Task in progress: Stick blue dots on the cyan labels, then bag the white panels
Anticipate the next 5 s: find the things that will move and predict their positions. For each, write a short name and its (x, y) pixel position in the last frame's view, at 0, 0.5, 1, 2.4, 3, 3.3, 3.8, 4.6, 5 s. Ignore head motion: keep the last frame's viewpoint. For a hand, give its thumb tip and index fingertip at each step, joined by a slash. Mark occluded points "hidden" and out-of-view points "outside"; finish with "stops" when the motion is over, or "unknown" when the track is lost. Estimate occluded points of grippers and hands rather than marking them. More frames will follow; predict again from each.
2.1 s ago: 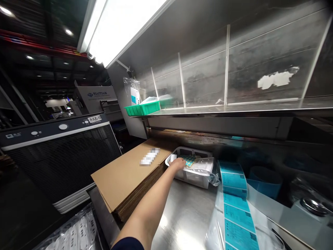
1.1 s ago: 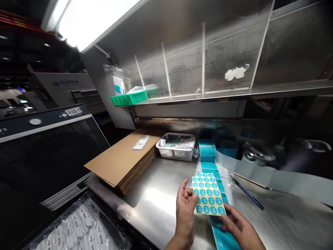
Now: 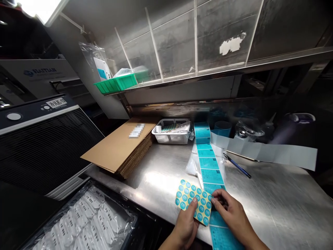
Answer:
yellow sheet of blue dot stickers: (194, 202) (194, 205) (194, 205) (193, 218) (193, 208) (194, 208) (194, 211) (195, 219) (193, 218)
left hand: (196, 199)/(197, 189) (195, 200)/(199, 193) (196, 205)/(199, 195) (193, 209)/(200, 207) (190, 200)/(196, 195) (192, 202)/(195, 195) (194, 203)/(195, 196) (193, 209)/(198, 207) (192, 209)/(196, 203)
right hand: (212, 199)/(213, 200) (212, 200)/(212, 199) (211, 199)/(212, 202) (207, 180)/(208, 182) (209, 191)/(211, 195) (210, 208)/(209, 207) (211, 208)/(214, 214) (202, 181)/(202, 180) (207, 212)/(209, 215)

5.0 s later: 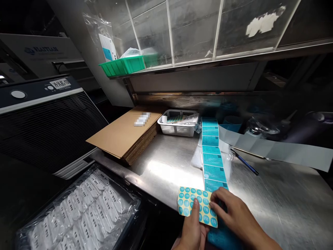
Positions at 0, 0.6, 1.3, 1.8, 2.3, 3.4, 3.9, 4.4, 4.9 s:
yellow sheet of blue dot stickers: (198, 206) (198, 203) (198, 211) (197, 208) (197, 208) (198, 215) (198, 213) (198, 211) (200, 193)
left hand: (197, 198)/(200, 193) (198, 197)/(204, 195) (196, 203)/(199, 204) (195, 201)/(203, 202) (191, 200)/(204, 197) (193, 203)/(206, 208) unknown
right hand: (213, 203)/(214, 205) (217, 212)/(215, 213) (207, 163)/(210, 165) (208, 161)/(208, 162) (217, 227)/(215, 221) (215, 168)/(216, 170) (205, 156)/(208, 157) (205, 158)/(208, 158) (214, 192)/(216, 194)

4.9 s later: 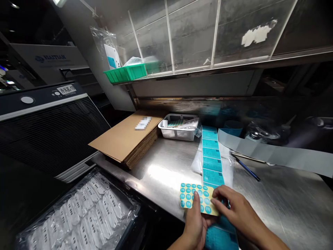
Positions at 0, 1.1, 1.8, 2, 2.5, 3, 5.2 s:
yellow sheet of blue dot stickers: (199, 199) (200, 197) (202, 211) (201, 210) (199, 207) (199, 206) hidden
left hand: (195, 192)/(205, 190) (201, 197)/(209, 196) (201, 211)/(209, 213) (202, 210)/(210, 213) (199, 207)/(210, 209) (201, 208)/(211, 208) unknown
right hand: (214, 198)/(216, 200) (215, 205)/(215, 209) (206, 172)/(208, 174) (205, 173)/(208, 174) (212, 182)/(211, 185) (211, 217)/(207, 217) (204, 168)/(207, 168)

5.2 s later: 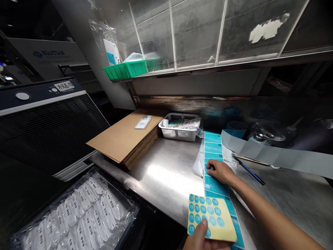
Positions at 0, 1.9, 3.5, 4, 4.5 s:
yellow sheet of blue dot stickers: hidden hidden (207, 217) (209, 214) (211, 210)
right hand: (206, 170)/(209, 170) (206, 172)/(211, 174) (215, 214)/(217, 219) (206, 163)/(209, 165) (205, 164)/(208, 164)

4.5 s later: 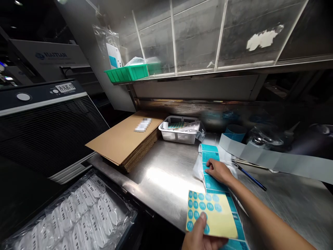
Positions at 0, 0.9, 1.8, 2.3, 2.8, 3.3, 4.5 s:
yellow sheet of blue dot stickers: (210, 215) (208, 198) (207, 199) (209, 219) (211, 219) (209, 197) (208, 201)
strip of cyan labels: (219, 192) (227, 197) stops
left hand: (201, 212)/(211, 211) (202, 196)/(207, 191) (202, 196)/(209, 192) (202, 214)/(205, 215) (203, 213)/(209, 213) (205, 196)/(209, 191) (203, 199)/(206, 193)
right hand: (205, 168)/(208, 167) (217, 192)/(214, 192) (218, 197)/(219, 201) (211, 172)/(213, 174) (206, 171)/(209, 173) (217, 176)/(217, 180) (219, 190)/(222, 195)

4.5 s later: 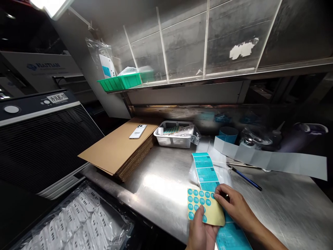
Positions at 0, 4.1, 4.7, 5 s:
yellow sheet of blue dot stickers: (205, 206) (173, 129) stops
strip of cyan labels with grey-white backing: (271, 160) (255, 174) (284, 206) (269, 215)
left hand: (200, 205)/(203, 198) (210, 208)/(203, 200) (210, 207)/(204, 199) (202, 198)/(207, 196)
right hand: (215, 194)/(218, 199) (240, 160)/(240, 162) (257, 176)/(254, 176) (238, 203)/(230, 200)

